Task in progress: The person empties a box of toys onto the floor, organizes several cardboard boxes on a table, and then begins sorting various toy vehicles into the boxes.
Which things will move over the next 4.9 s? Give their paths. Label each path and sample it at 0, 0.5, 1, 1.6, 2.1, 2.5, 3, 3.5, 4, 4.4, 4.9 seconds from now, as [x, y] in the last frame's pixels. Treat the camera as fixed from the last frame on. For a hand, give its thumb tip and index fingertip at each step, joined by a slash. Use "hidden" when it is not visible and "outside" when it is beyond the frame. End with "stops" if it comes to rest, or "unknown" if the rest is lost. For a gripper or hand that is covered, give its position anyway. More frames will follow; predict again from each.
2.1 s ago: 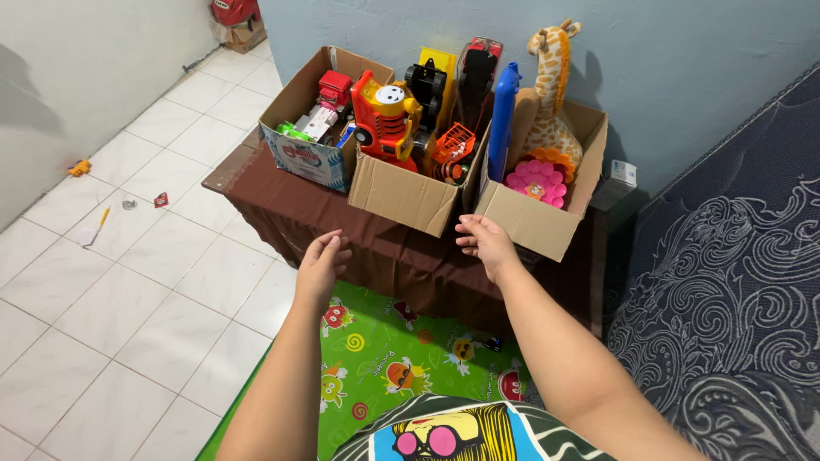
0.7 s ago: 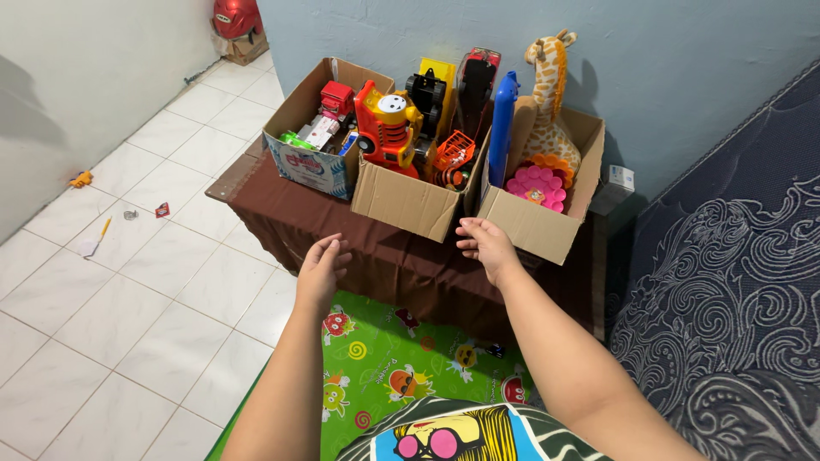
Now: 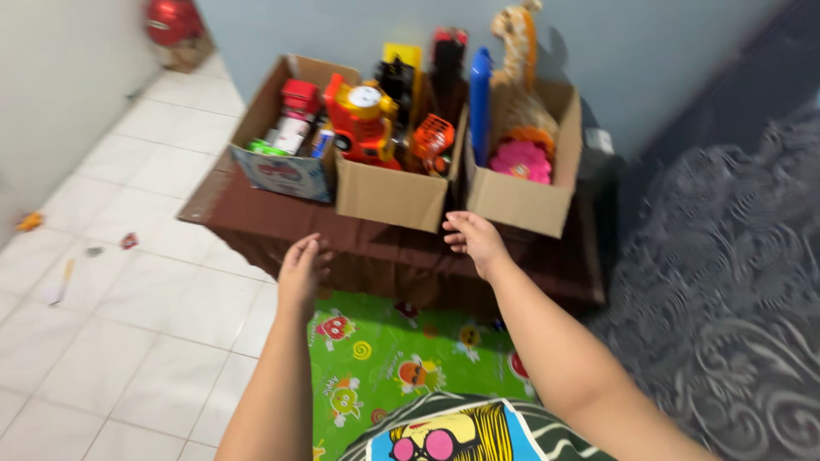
brown Sukses's cardboard box: [521, 173] [521, 173] [457, 149] [484, 142] [484, 164] [485, 173] [477, 169] [480, 194] [465, 174] [454, 169] [436, 159]
plush giraffe: [521, 90] [521, 90] [521, 90] [523, 4] [508, 27] [511, 52] [518, 40] [525, 78] [507, 67] [481, 74] [458, 57]
blue melodica: [480, 105] [480, 105] [480, 105] [471, 30] [459, 51] [458, 65] [466, 51] [463, 87] [444, 62] [433, 46] [415, 32]
long brown plush doll: [501, 109] [501, 109] [501, 109] [496, 12] [482, 37] [483, 56] [491, 44] [494, 81] [477, 64] [460, 56] [439, 40]
pink flower-shaped toy: [520, 164] [520, 164] [520, 164] [506, 95] [498, 116] [492, 135] [490, 126] [491, 163] [463, 146] [430, 130] [408, 116]
orange flower-shaped toy: [528, 137] [528, 137] [528, 137] [519, 64] [511, 85] [513, 107] [513, 100] [520, 135] [498, 126] [468, 126] [446, 113]
orange rubber chicken toy: hidden hidden hidden hidden hidden hidden hidden hidden hidden [464, 213] [448, 214]
pink and white toy phone: hidden hidden [431, 199] [454, 207] [456, 222] [452, 225] [436, 233] [438, 266] [417, 246] [393, 207] [374, 201]
left hand: [312, 245]/[316, 236] [322, 207]/[329, 204] [406, 193]/[388, 200] [436, 188]/[418, 206] [435, 204]/[422, 221] [433, 201]/[419, 218] [425, 216]/[388, 213] [444, 265]/[398, 256] [413, 230]/[390, 217] [385, 188]/[375, 181] [367, 194]/[359, 192]
right hand: [455, 218]/[449, 218] [489, 207]/[486, 210] [512, 173]/[526, 169] [528, 183]/[532, 179] [530, 192]/[533, 195] [531, 215]/[536, 217] [530, 191]/[561, 176] [538, 190]/[558, 167] [556, 186]/[562, 181] [546, 205]/[558, 200] [513, 190]/[545, 174]

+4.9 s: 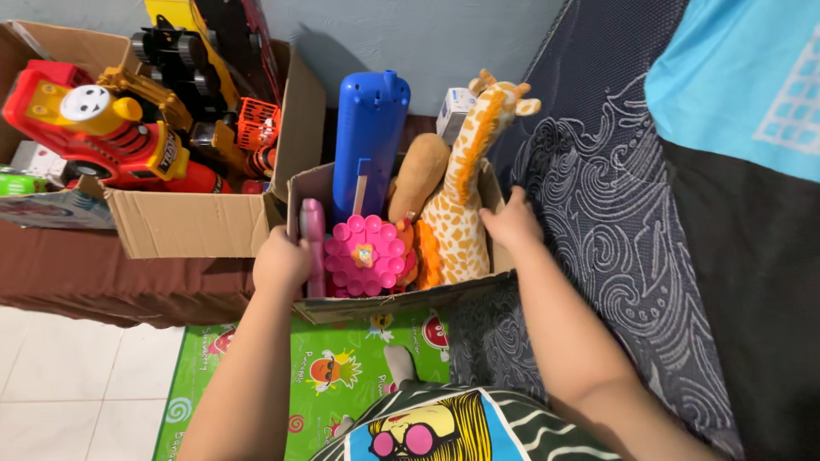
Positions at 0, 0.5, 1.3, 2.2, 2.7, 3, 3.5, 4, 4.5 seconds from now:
brown Sukses's cardboard box: [400, 243] [392, 257] [186, 437] outside outside outside outside outside outside
plush giraffe: [456, 211] [453, 231] [220, 355] outside outside outside outside outside outside
blue melodica: [368, 147] [352, 157] outside outside outside outside outside outside outside
long brown plush doll: [418, 177] [409, 188] [126, 355] outside outside outside outside outside outside
pink flower-shaped toy: [365, 255] [351, 276] outside outside outside outside outside outside outside
orange flower-shaped toy: [428, 255] [422, 275] [252, 399] outside outside outside outside outside outside
orange rubber chicken toy: [409, 251] [400, 263] [238, 399] outside outside outside outside outside outside
pink and white toy phone: [313, 246] [293, 274] outside outside outside outside outside outside outside
left hand: [302, 239]/[290, 232] [270, 290]/[262, 291] outside outside outside outside outside outside outside
right hand: [483, 212]/[519, 187] [499, 227]/[509, 216] [277, 327]/[282, 297] outside outside outside outside outside outside

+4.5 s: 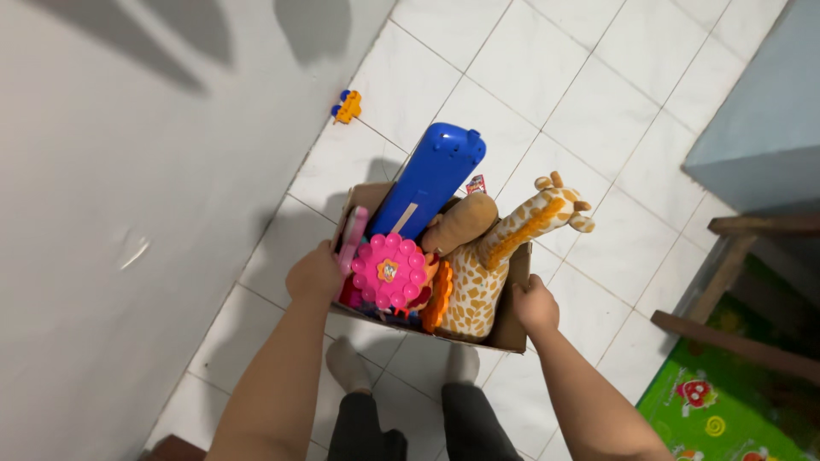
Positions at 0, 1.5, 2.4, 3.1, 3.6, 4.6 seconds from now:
brown Sukses's cardboard box: [430, 269] [387, 233] [387, 233] [387, 233] [387, 233] [399, 217]
plush giraffe: [484, 262] [453, 259] [523, 276] [543, 246] [581, 243] [569, 229]
long brown plush doll: [461, 223] [442, 217] [442, 217] [442, 217] [442, 217] [447, 225]
pink flower-shaped toy: [389, 270] [375, 235] [375, 235] [375, 235] [375, 235] [372, 214]
orange flower-shaped toy: [438, 297] [410, 267] [410, 267] [410, 267] [410, 267] [399, 256]
orange rubber chicken toy: [427, 282] [405, 251] [405, 251] [405, 251] [405, 251] [401, 237]
pink and white toy phone: [352, 241] [351, 209] [351, 209] [351, 209] [351, 209] [357, 179]
left hand: [335, 253]/[331, 252] [400, 255]/[387, 237] [566, 298]/[590, 275] [619, 273]/[648, 269] [562, 260]/[561, 238] [392, 277]/[378, 264]
right hand: [515, 285]/[528, 280] [461, 250]/[469, 242] [704, 347]/[663, 319] [708, 311]/[757, 308] [602, 283]/[636, 269] [498, 247]/[494, 238]

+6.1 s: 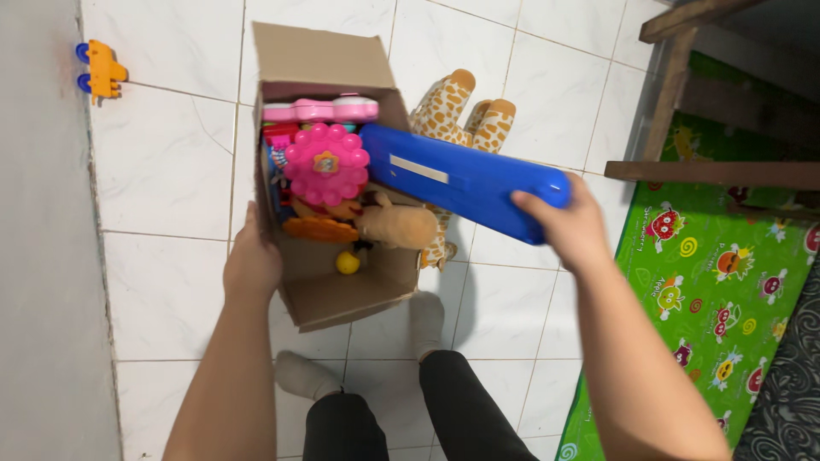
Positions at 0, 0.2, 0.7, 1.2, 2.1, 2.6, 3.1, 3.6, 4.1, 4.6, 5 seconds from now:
brown Sukses's cardboard box: [336, 192] [332, 193] [309, 198] [299, 192] [286, 198] [295, 201] [290, 198] [273, 202] [273, 206] [278, 206] [267, 206]
blue melodica: [464, 182] [522, 178] [447, 137] [399, 132] [383, 111] stops
long brown plush doll: [397, 225] [392, 226] [376, 228] [369, 235] [367, 231] [378, 232] [431, 151] [414, 168] stops
pink flower-shaped toy: [325, 164] [324, 161] [313, 167] [297, 172] [281, 165] [292, 177] [298, 179] [310, 176] [366, 170] [390, 159] [390, 159]
orange flower-shaped toy: [320, 229] [323, 231] [313, 230] [288, 227] [259, 214] [270, 240] [271, 243] [246, 242] [245, 243] [249, 248] [230, 247]
orange rubber chicken toy: [327, 210] [327, 209] [314, 212] [290, 212] [267, 200] [275, 219] [277, 222] [257, 221] [266, 218] stops
red toy with cartoon eyes: hidden hidden hidden hidden hidden hidden hidden hidden [272, 180] [287, 186] [277, 183]
pink and white toy phone: [320, 110] [315, 109] [291, 117] [276, 122] [282, 123] [273, 129] [271, 130] [255, 132] [259, 132] [263, 138] [249, 137]
left hand: [265, 240]/[249, 200] [258, 244]/[245, 203] [244, 261]/[225, 215] [240, 261]/[220, 224] [230, 253]/[213, 210] [242, 259]/[223, 219] [242, 262]/[223, 222] [236, 264]/[214, 220] [237, 268]/[215, 223] stops
right hand: [520, 197]/[543, 178] [619, 222]/[624, 202] [476, 218]/[496, 188] [416, 223]/[415, 198] [396, 218]/[405, 206] [401, 244]/[402, 218] [468, 203]/[471, 193] [330, 196]/[347, 201] [399, 205]/[400, 190] [419, 183]/[450, 173] [307, 259]/[280, 216]

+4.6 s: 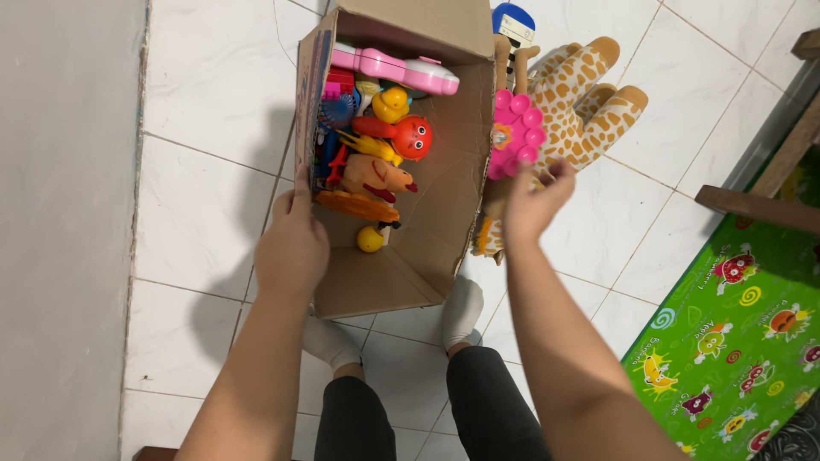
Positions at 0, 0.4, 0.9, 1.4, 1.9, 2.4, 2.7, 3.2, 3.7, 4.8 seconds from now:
brown Sukses's cardboard box: [397, 160] [396, 157] [396, 162] [336, 163] [286, 183] [289, 177] [308, 168] [271, 166] [260, 172] [269, 173]
orange flower-shaped toy: [357, 205] [346, 201] [357, 206] [491, 143] [456, 134] [424, 153] hidden hidden hidden hidden
orange rubber chicken toy: [377, 177] [364, 169] [375, 177] [544, 117] [507, 144] [433, 141] hidden hidden hidden hidden
red toy with cartoon eyes: [402, 136] [393, 130] [397, 133] [356, 127] [311, 139] [290, 139] [298, 144] [278, 131] [300, 118] hidden
yellow animal figure: [374, 149] [364, 142] [377, 147] [326, 140] [282, 159] [268, 162] [279, 168] [233, 169] [267, 154] hidden
pink and white toy phone: [395, 69] [358, 67] [360, 74] [371, 58] [275, 86] [154, 121] [135, 125] [29, 125] outside [10, 180]
left hand: [312, 222]/[300, 164] [312, 220]/[297, 163] [297, 218]/[288, 163] [252, 229]/[235, 167] [195, 249]/[170, 189] [221, 254]/[190, 199] [251, 253]/[224, 204] [245, 259]/[209, 207] [223, 258]/[188, 199] [221, 265]/[189, 212]
right hand: [521, 161]/[559, 157] [373, 219]/[355, 165] [394, 214]/[393, 192] [522, 173]/[543, 152] [488, 150]/[495, 125] [428, 171]/[437, 153] [433, 178]/[452, 158] [304, 189]/[292, 138] [290, 148]/[270, 117] [312, 125]/[318, 74]

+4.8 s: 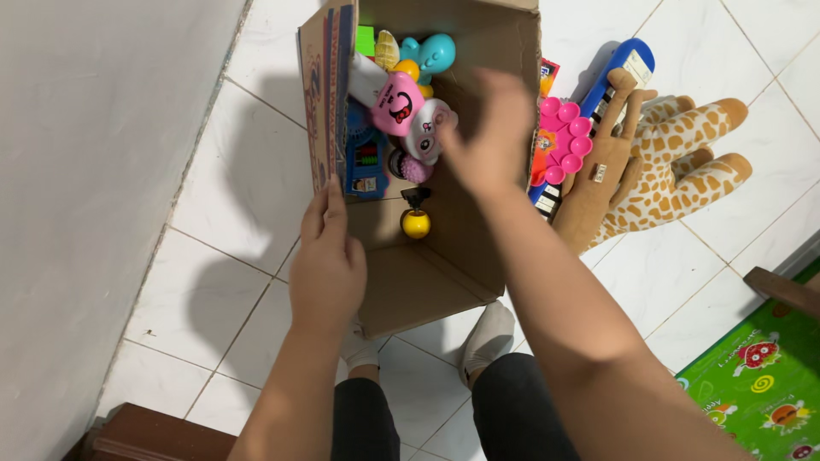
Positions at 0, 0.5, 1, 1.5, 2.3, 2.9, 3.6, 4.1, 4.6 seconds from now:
brown Sukses's cardboard box: [423, 160] [426, 159] [422, 166] [426, 160] [415, 176] [340, 196] [430, 161] [476, 149] [487, 151]
pink and white toy phone: [414, 115] [394, 105] [618, 99] [561, 116] [616, 156] [616, 156] hidden hidden hidden
left hand: [345, 240]/[336, 179] [348, 237]/[333, 176] [342, 244]/[325, 183] [347, 238]/[334, 180] [370, 254]/[364, 214] [268, 223]/[284, 226] [383, 191]/[332, 166] [528, 229]/[481, 162] [606, 289]/[576, 209]
right hand: [451, 123]/[485, 76] [402, 148]/[417, 78] [577, 143]/[639, 113] [548, 126]/[578, 103] [360, 191]/[371, 180] [415, 207]/[398, 199] [515, 140]/[506, 155] [579, 177]/[536, 164] [592, 192]/[536, 170]

